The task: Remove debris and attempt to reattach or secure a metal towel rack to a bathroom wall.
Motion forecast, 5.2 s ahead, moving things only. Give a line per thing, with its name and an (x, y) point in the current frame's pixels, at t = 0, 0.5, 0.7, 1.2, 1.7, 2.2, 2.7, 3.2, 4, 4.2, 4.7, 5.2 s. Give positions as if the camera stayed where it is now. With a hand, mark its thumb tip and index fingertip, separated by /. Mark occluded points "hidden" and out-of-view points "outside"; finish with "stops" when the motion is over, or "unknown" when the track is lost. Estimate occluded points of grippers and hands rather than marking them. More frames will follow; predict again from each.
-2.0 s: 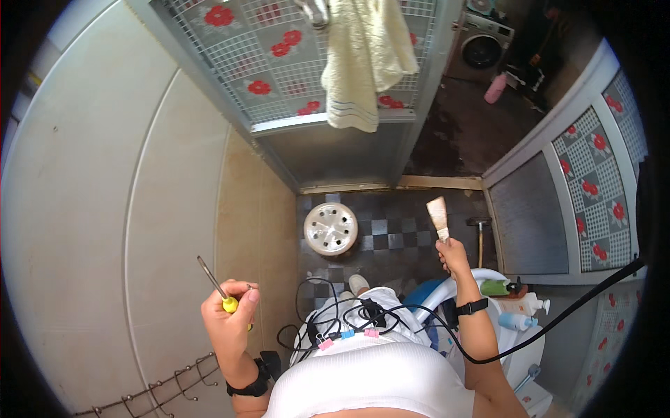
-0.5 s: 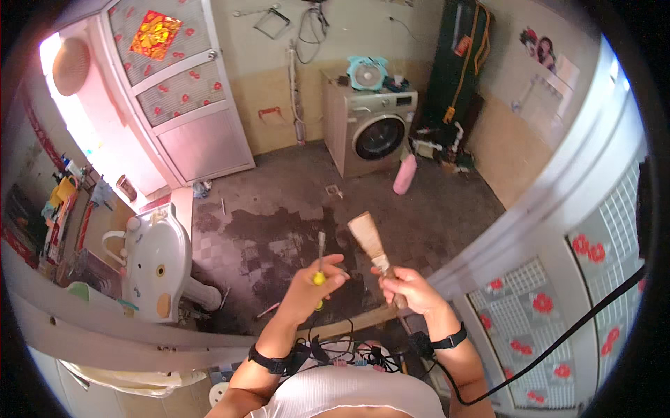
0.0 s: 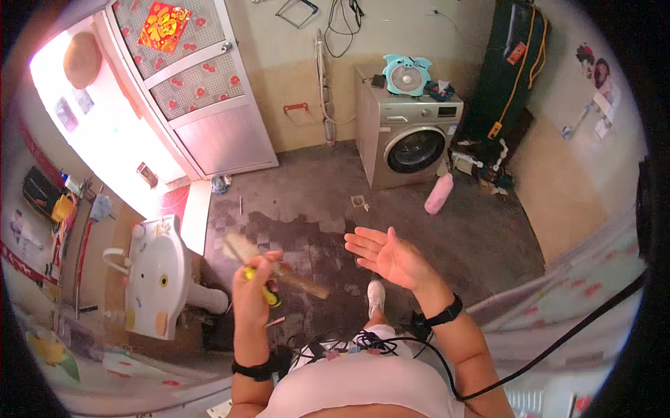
yellow-handled screwdriver: (252, 275) (255, 162) (249, 139) (245, 95) (252, 73) (265, 64) (262, 67) (279, 57) (253, 72) (229, 88) (170, 134) (133, 153)
wooden-handled putty knife: (272, 268) (272, 159) (264, 138) (256, 95) (261, 76) (274, 65) (269, 69) (286, 61) (258, 71) (233, 86) (173, 131) (134, 151)
black smartphone: (378, 80) (378, 80) (378, 80) (378, 80) (380, 83) (388, 92) (378, 84) (379, 86) (379, 86) (379, 86) hidden hidden
left hand: (267, 258)/(273, 262) (260, 152)/(264, 154) (252, 131)/(256, 133) (249, 90)/(253, 92) (254, 71)/(257, 73) (269, 62)/(272, 64) (266, 66)/(267, 68) (284, 57)/(284, 60) (261, 71)/(260, 73) (235, 83)/(236, 87) (175, 126)/(178, 129) (136, 148)/(138, 150)
right hand: (390, 228)/(356, 230) (410, 165)/(414, 174) (382, 141)/(379, 141) (356, 133)/(357, 125) (377, 97)/(388, 89) (386, 103)/(397, 94) (367, 93)/(373, 89) (354, 102)/(355, 98) (308, 93)/(306, 94) (280, 96)/(278, 98) (184, 124)/(184, 131) (144, 145)/(147, 150)

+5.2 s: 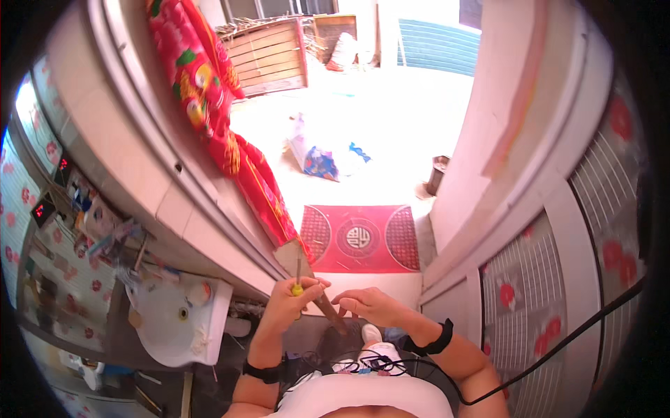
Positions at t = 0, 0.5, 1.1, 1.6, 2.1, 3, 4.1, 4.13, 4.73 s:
yellow-handled screwdriver: (297, 287) (316, 157) (275, 107) (236, 101) (208, 96) (192, 100) (213, 110) (215, 111) (211, 101)
wooden-handled putty knife: (311, 284) (336, 149) (333, 89) (278, 89) (240, 95) (180, 126) (161, 145) stops
left hand: (318, 288)/(322, 291) (329, 152)/(331, 154) (280, 101)/(283, 104) (235, 98)/(238, 101) (209, 93)/(211, 95) (189, 101)/(191, 104) (208, 113)/(211, 114) (209, 114)/(213, 114) (206, 104)/(208, 105)
right hand: (340, 303)/(335, 308) (350, 163)/(346, 169) (338, 91)/(334, 98) (284, 90)/(285, 96) (245, 93)/(247, 96) (184, 121)/(188, 123) (159, 143)/(163, 145) stops

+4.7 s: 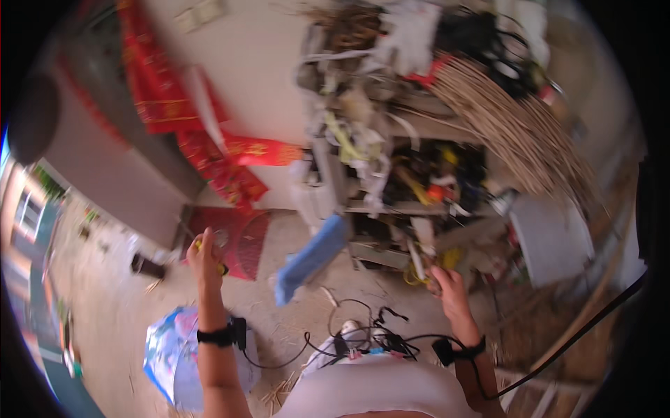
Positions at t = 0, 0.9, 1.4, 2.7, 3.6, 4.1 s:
yellow-handled screwdriver: (201, 248) (275, 297) (316, 312) (292, 341) (304, 344) (311, 340)
wooden-handled putty knife: (429, 254) (437, 212) (382, 258) (287, 291) (307, 290) (319, 288)
flat yellow utility knife: (416, 188) (416, 188) (416, 188) (451, 160) (418, 191) (417, 179)
left hand: (207, 228)/(211, 240) (282, 284)/(291, 280) (335, 307)/(335, 306) (311, 333)/(314, 329) (325, 336)/(329, 331) (333, 334)/(337, 330)
right hand: (435, 268)/(428, 274) (438, 230)/(434, 239) (394, 281)/(391, 288) (456, 180)/(453, 187) (426, 204)/(425, 212) (417, 208)/(414, 212)

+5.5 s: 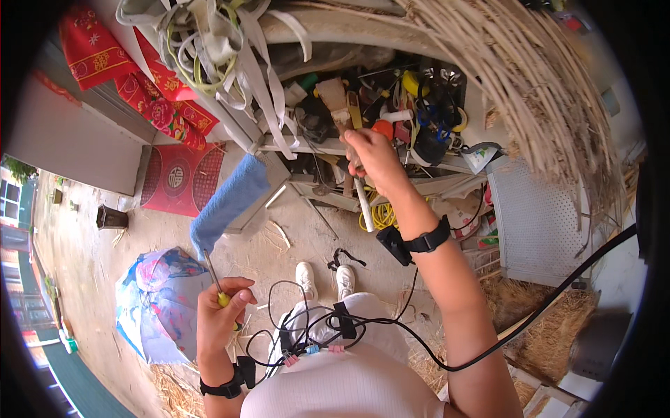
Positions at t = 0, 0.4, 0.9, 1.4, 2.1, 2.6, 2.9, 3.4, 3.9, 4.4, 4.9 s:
yellow-handled screwdriver: (222, 298) (222, 295) (227, 294) (233, 292) (238, 284) (228, 288) (225, 287) (187, 280) (219, 277) (225, 288) (233, 277)
wooden-handled putty knife: (342, 120) (340, 120) (329, 115) (332, 107) (325, 109) stops
small red and black tool: (402, 133) (402, 133) (402, 133) (402, 133) (399, 135) (417, 91) (415, 88) (395, 92) stops
blue and black strap bundle: (437, 118) (437, 118) (437, 118) (437, 118) (437, 118) hidden hidden hidden (440, 119) (431, 114) (454, 105)
left hand: (248, 292)/(250, 286) (246, 290)/(247, 283) (252, 292)/(252, 283) (255, 289)/(256, 282) (260, 282)/(262, 274) (249, 283)/(251, 277) (245, 283)/(247, 276) (208, 275)/(211, 269) (236, 271)/(239, 262) (240, 278)/(243, 271) (247, 268)/(249, 262)
right hand: (348, 133)/(344, 145) (350, 132)/(353, 143) (337, 131)/(343, 128) (343, 124)/(349, 119) (400, 150)/(405, 127) (425, 101)/(434, 96) (424, 95)/(432, 94) (424, 109)/(430, 104) (451, 97)/(461, 97) (438, 121)/(451, 111) (460, 109)/(462, 97)

